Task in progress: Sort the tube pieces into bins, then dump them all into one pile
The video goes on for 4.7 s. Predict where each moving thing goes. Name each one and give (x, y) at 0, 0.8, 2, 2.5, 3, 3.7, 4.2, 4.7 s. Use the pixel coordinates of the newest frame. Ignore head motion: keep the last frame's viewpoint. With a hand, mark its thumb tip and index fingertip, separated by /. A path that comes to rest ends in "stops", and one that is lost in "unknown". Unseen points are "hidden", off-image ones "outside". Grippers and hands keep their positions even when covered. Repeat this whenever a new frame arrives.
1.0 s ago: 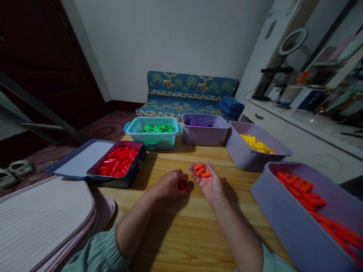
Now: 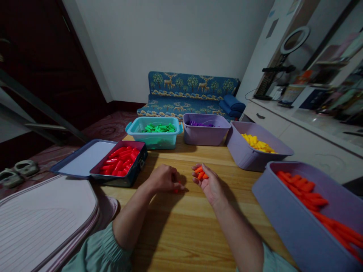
bunch of orange tube pieces: (200, 174) (194, 175) (209, 171) (293, 168) hidden hidden hidden hidden
single orange tube piece: (176, 190) (193, 179) hidden hidden hidden hidden hidden hidden
red tube piece: (178, 174) (177, 175) (173, 171) (172, 171) (172, 170) (137, 151) hidden hidden
left hand: (183, 185)/(176, 183) (182, 163)/(187, 166) (160, 153)/(175, 153) (160, 154)/(175, 153) (163, 156)/(175, 154) (147, 146)/(147, 143) (182, 163)/(180, 161) unknown
right hand: (202, 164)/(199, 166) (200, 164)/(191, 168) (209, 164)/(208, 162) (309, 170)/(309, 160) (308, 175)/(290, 161) (204, 163)/(203, 164) (204, 161)/(196, 165) (188, 170)/(189, 174)

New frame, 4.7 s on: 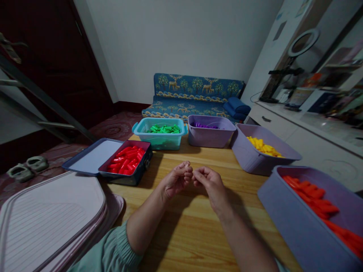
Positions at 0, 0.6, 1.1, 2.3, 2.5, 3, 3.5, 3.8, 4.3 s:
right hand: (193, 171)/(194, 175) (196, 174)/(193, 176) (202, 180)/(199, 182) (208, 172)/(206, 175) (206, 172)/(203, 173) (209, 173)/(207, 176) (209, 168)/(207, 169) (207, 169)/(205, 170) (211, 170)/(210, 173)

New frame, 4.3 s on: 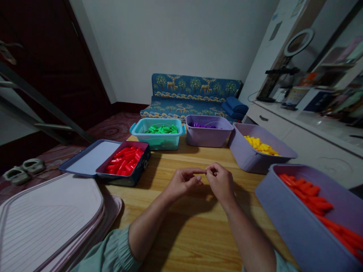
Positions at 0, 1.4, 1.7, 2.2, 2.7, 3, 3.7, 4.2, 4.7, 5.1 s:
left hand: (203, 177)/(205, 172) (200, 176)/(192, 176) (199, 176)/(192, 178) (197, 179)/(192, 181) (193, 171)/(192, 177) (195, 173)/(191, 176) stops
right hand: (209, 170)/(207, 173) (200, 174)/(197, 173) (199, 175)/(196, 174) (196, 177)/(195, 174) (194, 171)/(191, 171) (194, 173)/(190, 171) (192, 173)/(191, 171) (191, 176)/(195, 174) (192, 174)/(194, 175) (195, 175)/(191, 174)

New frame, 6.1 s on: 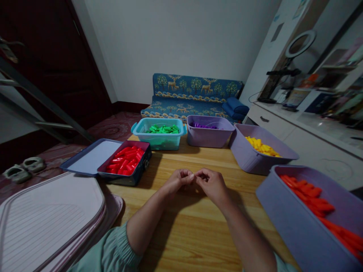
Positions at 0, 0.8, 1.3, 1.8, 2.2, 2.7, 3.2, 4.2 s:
left hand: (196, 176)/(192, 181) (198, 177)/(193, 180) (198, 177)/(192, 181) (199, 179)/(192, 182) (196, 175)/(192, 182) (195, 173)/(196, 172) (194, 176)/(197, 173) (155, 198)/(160, 190)
right hand: (195, 177)/(194, 178) (198, 177)/(198, 180) (199, 177)/(198, 179) (198, 178)/(197, 181) (195, 177)/(196, 178) (196, 179)/(195, 177) (196, 179)/(195, 177) (189, 187)/(187, 185)

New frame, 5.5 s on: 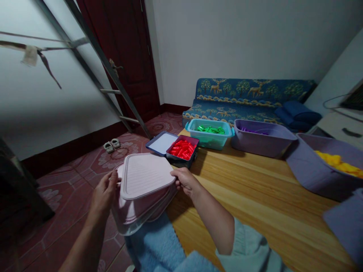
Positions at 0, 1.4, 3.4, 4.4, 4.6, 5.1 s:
pale pink ribbed plastic lid: (147, 174) outside outside outside outside outside
left hand: (118, 173)/(118, 172) outside outside outside outside outside

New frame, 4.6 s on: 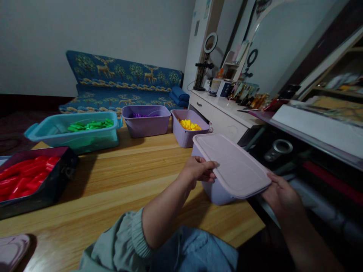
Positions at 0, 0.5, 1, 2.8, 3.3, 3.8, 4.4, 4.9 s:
right hand: (265, 172)/(253, 163) (262, 176)/(255, 161) (258, 174)/(253, 160) (221, 141)/(219, 138) (214, 133)/(215, 137) unknown

